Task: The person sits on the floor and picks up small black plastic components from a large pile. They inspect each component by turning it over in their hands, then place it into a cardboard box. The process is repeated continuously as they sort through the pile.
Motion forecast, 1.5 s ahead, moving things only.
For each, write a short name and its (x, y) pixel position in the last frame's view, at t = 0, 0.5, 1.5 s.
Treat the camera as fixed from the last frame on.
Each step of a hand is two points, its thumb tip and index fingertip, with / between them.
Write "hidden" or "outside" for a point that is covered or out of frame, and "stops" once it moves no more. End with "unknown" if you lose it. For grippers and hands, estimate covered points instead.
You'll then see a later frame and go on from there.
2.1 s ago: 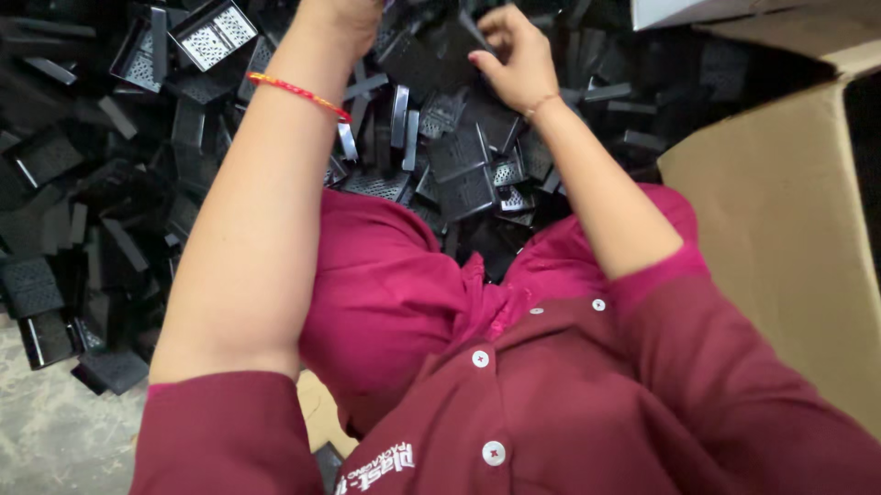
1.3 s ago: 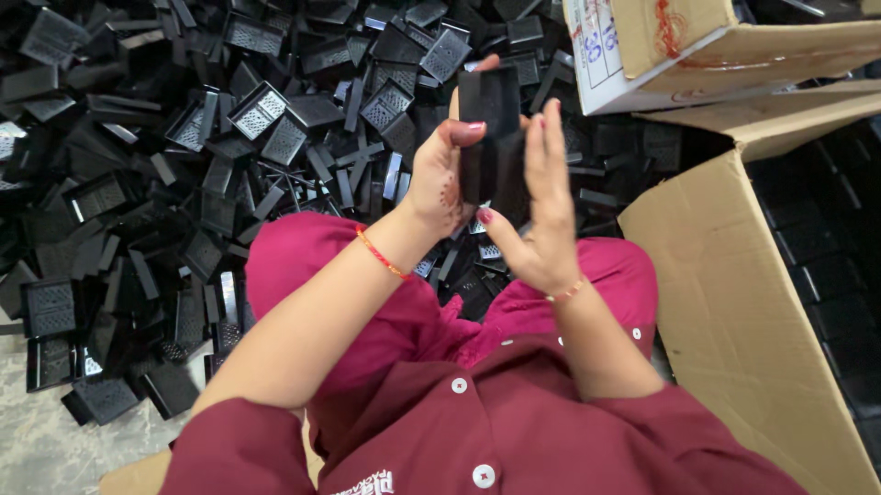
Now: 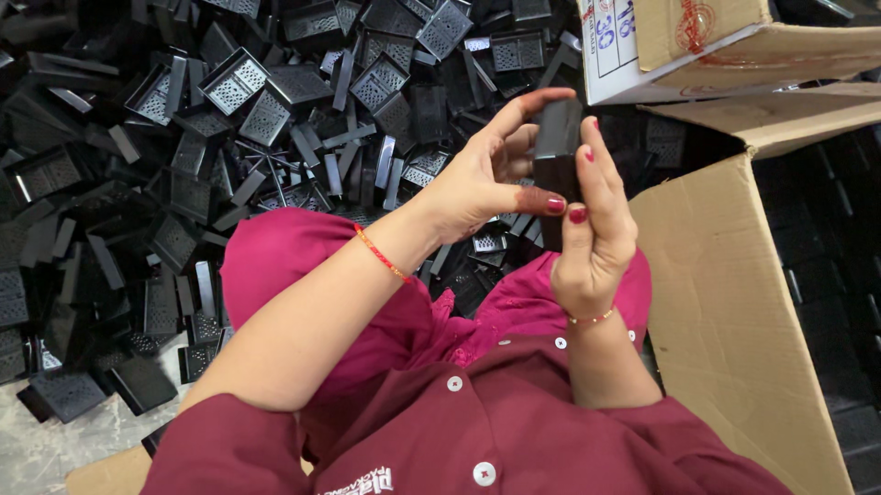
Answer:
black perforated plastic tray: (551, 154) (539, 161) (509, 128)
black perforated plastic tray: (573, 158) (563, 166) (532, 115)
left hand: (551, 212)/(565, 96) (539, 218)/(554, 97) (465, 83)/(517, 49)
right hand: (580, 205)/(584, 151) (577, 213)/(581, 160) (561, 177)/(596, 148)

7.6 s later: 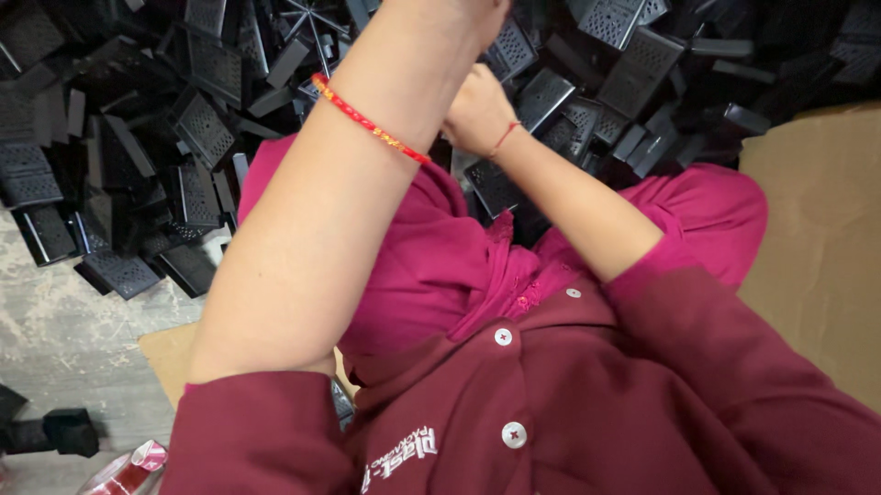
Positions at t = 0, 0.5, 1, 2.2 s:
right hand: (436, 112)/(427, 98) (509, 64)/(509, 66) (731, 3)/outside (697, 97)/outside

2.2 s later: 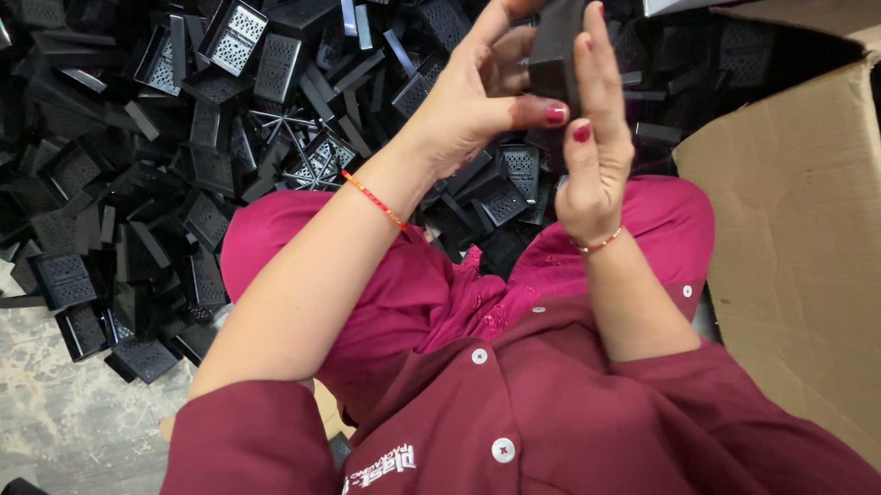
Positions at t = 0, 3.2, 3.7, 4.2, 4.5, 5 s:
right hand: (583, 126)/(583, 48) (412, 236)/(381, 220) unknown

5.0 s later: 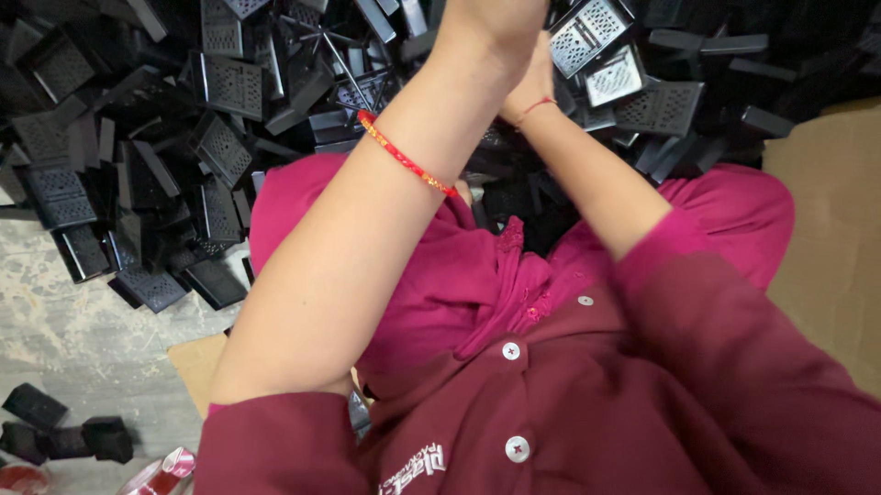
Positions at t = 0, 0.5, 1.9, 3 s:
black perforated plastic tray: hidden hidden outside (670, 15)
black perforated plastic tray: hidden outside outside (694, 29)
right hand: (469, 63)/(477, 52) (692, 7)/outside (703, 72)/outside (707, 131)/outside

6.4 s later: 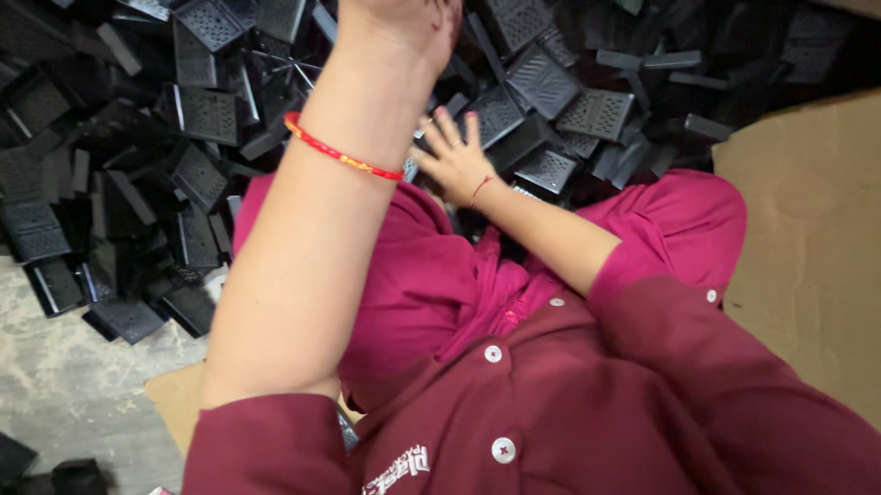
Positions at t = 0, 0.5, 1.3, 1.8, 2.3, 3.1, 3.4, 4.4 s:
right hand: (433, 185)/(414, 151) (495, 125)/(504, 89) (463, 8)/(472, 7) (464, 25)/(464, 19) outside (710, 53)/outside (683, 71)/outside (615, 171)/outside

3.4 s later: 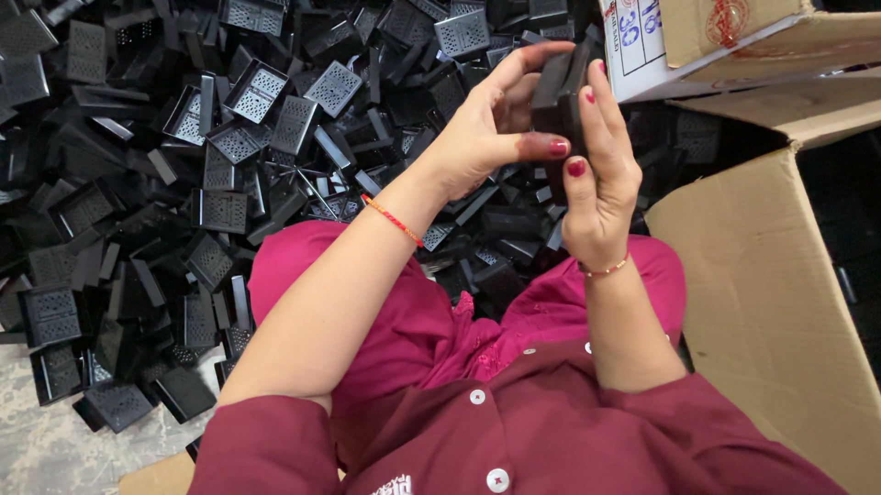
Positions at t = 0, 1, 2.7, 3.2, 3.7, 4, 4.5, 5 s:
black perforated plastic tray: (551, 110) (520, 111) hidden hidden hidden hidden hidden hidden
black perforated plastic tray: (577, 107) (541, 115) hidden hidden hidden hidden hidden hidden
black perforated plastic tray: hidden hidden hidden hidden (448, 68) (455, 63) (522, 93) (536, 94)
black perforated plastic tray: hidden hidden hidden hidden hidden (534, 126) (571, 82) (577, 105)
left hand: (560, 157)/(566, 49) (532, 135)/(535, 35) unknown
right hand: (575, 157)/(586, 90) (535, 221)/(554, 95) (512, 121)/(520, 103) (556, 113)/(569, 100) (512, 141)/(511, 120) (523, 147)/(524, 140) (589, 79)/(624, 25) (564, 146)/(586, 83)

